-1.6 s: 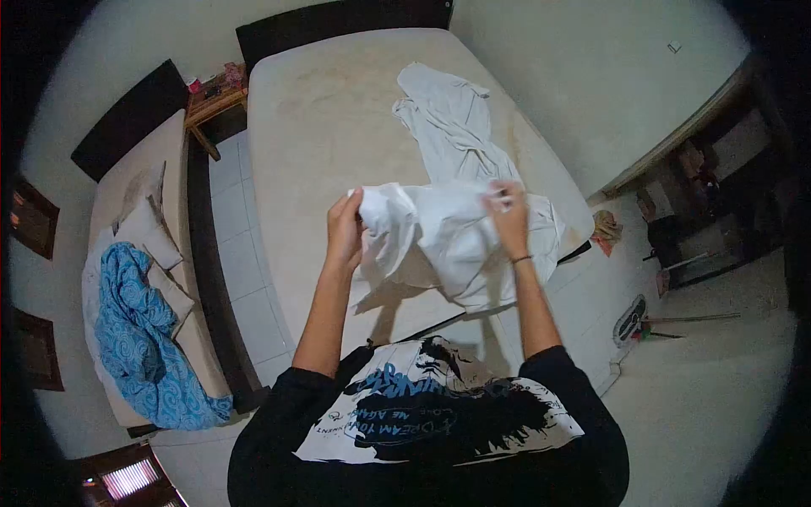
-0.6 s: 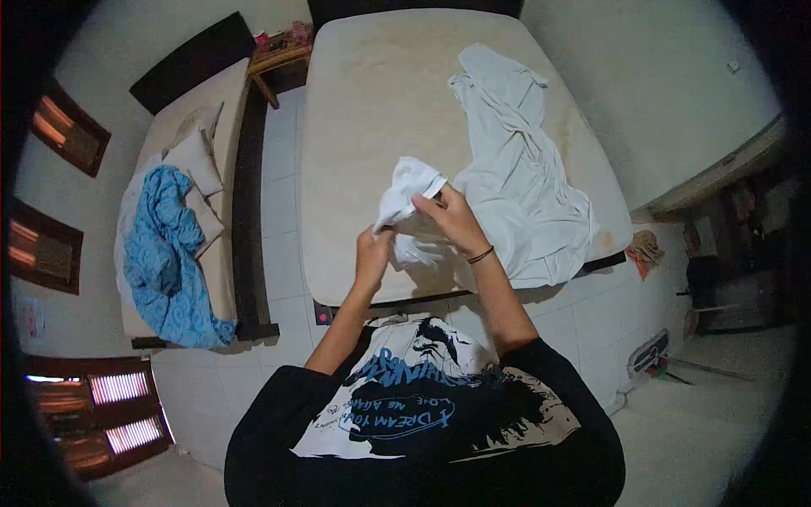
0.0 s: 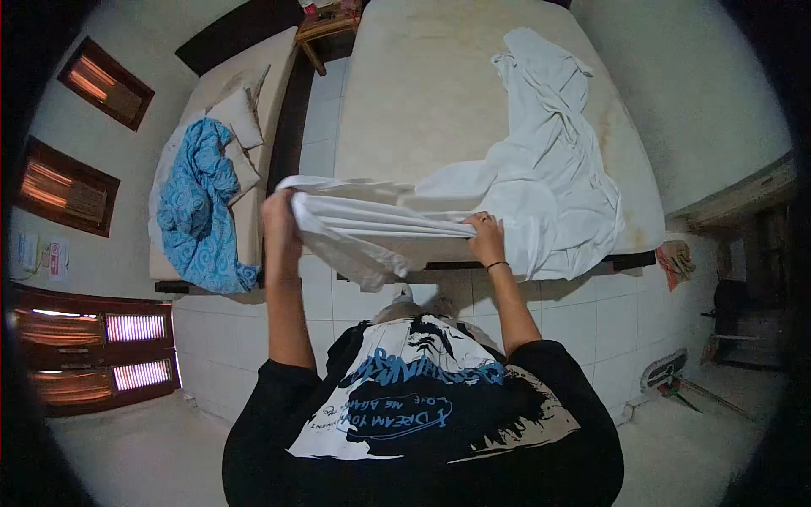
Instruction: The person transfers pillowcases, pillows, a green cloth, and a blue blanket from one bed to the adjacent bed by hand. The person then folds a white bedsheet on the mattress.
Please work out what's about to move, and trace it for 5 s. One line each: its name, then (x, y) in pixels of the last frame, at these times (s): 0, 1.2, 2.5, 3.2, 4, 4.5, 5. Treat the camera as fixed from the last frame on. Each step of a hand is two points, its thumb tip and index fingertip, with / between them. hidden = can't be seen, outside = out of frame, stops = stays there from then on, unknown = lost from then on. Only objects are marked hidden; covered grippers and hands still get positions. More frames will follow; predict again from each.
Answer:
white bedsheet: (526, 190) (397, 204) (534, 185) (524, 179) (519, 162) (538, 136) (584, 140)
left hand: (289, 190)/(301, 189) (233, 244)/(238, 250) (382, 185)/(386, 192) (337, 156)/(343, 163) (348, 119)/(356, 121) (489, 169)/(491, 172) (615, 158)/(617, 164)
right hand: (478, 236)/(469, 223) (401, 260)/(404, 252) (518, 275)/(518, 285) (487, 229)/(485, 230) (506, 225)/(506, 232) (555, 163)/(549, 165) (605, 187)/(598, 184)

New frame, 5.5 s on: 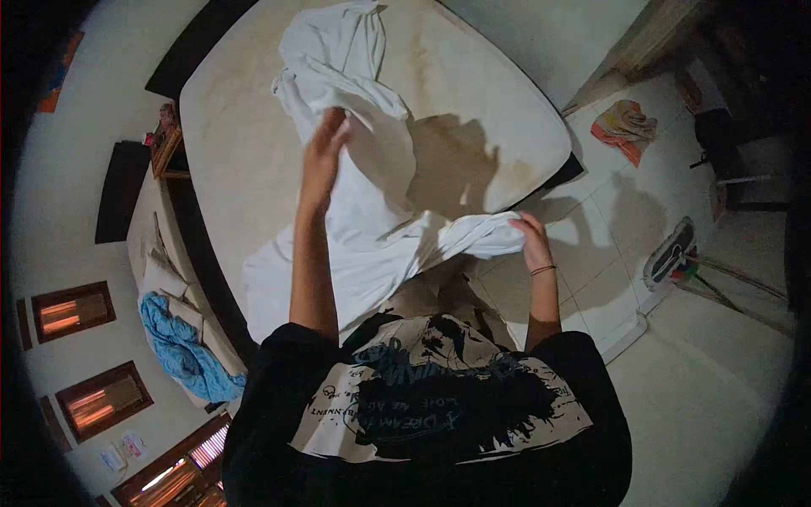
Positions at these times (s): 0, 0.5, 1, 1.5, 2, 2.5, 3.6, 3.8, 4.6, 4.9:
white bedsheet: (361, 203) (376, 188) (368, 175) (382, 198) (385, 214) (405, 182) (365, 186) stops
left hand: (343, 127)/(343, 114) (454, 198)/(444, 184) (462, 150)/(460, 137) (543, 192)/(543, 181) (556, 256)/(548, 253) (524, 205)/(517, 206) (430, 334)/(427, 331) (408, 388)/(405, 386) (337, 427)/(342, 423) (294, 427)/(298, 423)
right hand: (514, 220)/(511, 217) (541, 167)/(529, 156) (492, 116)/(479, 108) (505, 191)/(503, 173) (491, 174)/(493, 176) (604, 102)/(598, 103) (489, 203)/(486, 202) (462, 230)/(461, 229) (317, 310)/(321, 309) (274, 326)/(278, 326)

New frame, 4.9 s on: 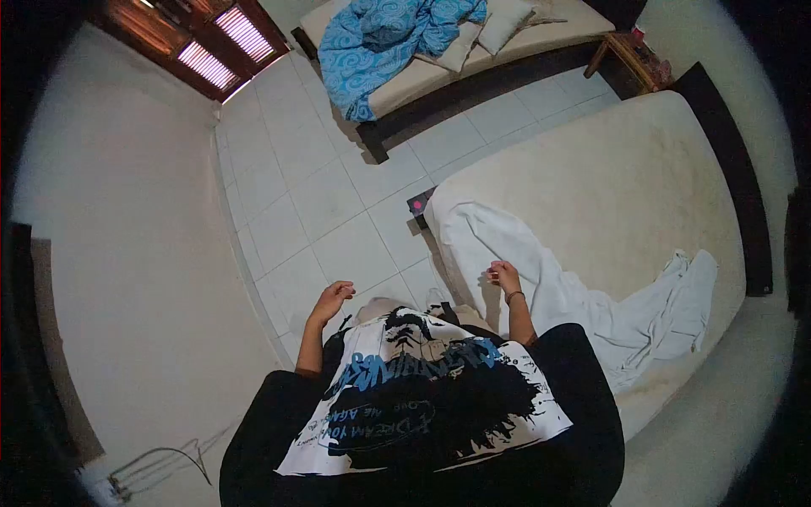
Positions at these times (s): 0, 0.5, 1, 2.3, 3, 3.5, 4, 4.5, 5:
white bedsheet: (577, 311) (577, 311) (577, 311) (577, 311) (568, 348) (586, 338) (590, 339) (597, 337) (597, 336)
left hand: (349, 288)/(352, 286) (320, 187)/(325, 191) (325, 108)/(328, 111) (574, 133)/(570, 136) (563, 185)/(558, 186) (557, 253)/(538, 251) (544, 245)/(534, 239) (548, 240)/(537, 233) (543, 224)/(536, 220)
right hand: (495, 264)/(491, 265) (467, 233)/(464, 235) (429, 214)/(428, 220) (530, 213)/(526, 217) (523, 247)/(519, 253) (503, 228)/(504, 236) (512, 227)/(515, 229) (518, 223)/(522, 225) (512, 229)/(515, 233)

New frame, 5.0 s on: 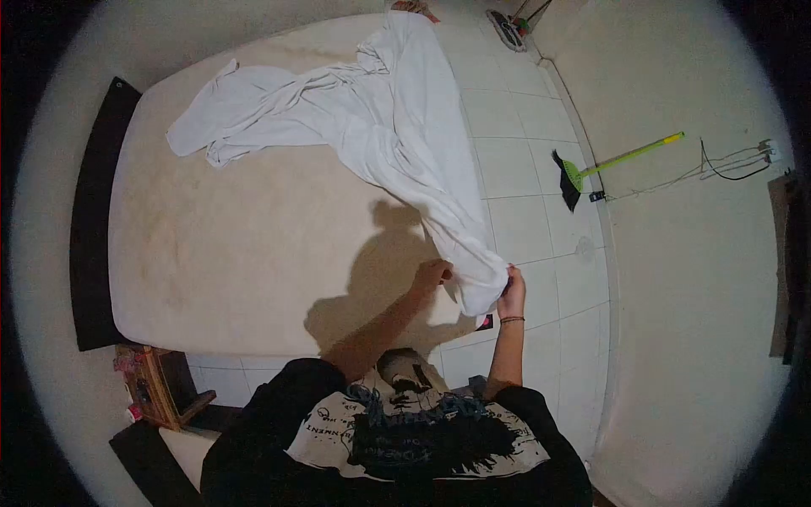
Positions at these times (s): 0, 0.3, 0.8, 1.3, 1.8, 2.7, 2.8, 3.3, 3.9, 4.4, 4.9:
white bedsheet: (380, 127) (383, 125) (378, 137) (374, 156) (352, 180) (367, 169) (367, 169) (355, 184) (338, 191) (363, 185) (343, 202)
left hand: (450, 265)/(450, 272) (466, 297)/(459, 300) (418, 302)/(428, 304) (315, 232)/(322, 217) (225, 241)/(235, 232) (333, 320)/(330, 311) (322, 314)/(328, 312) (247, 243)/(263, 238) (174, 246)/(179, 246) (244, 314)/(242, 299) (178, 285)/(185, 283)
right hand: (507, 270)/(500, 265) (486, 264)/(494, 257) (429, 296)/(427, 284) (434, 365)/(435, 350) (526, 387)/(526, 374) (328, 285)/(331, 275) (324, 284)/(328, 280) (265, 311)/(264, 311) (274, 307)/(276, 299) (245, 268)/(244, 269) (189, 304)/(189, 301)

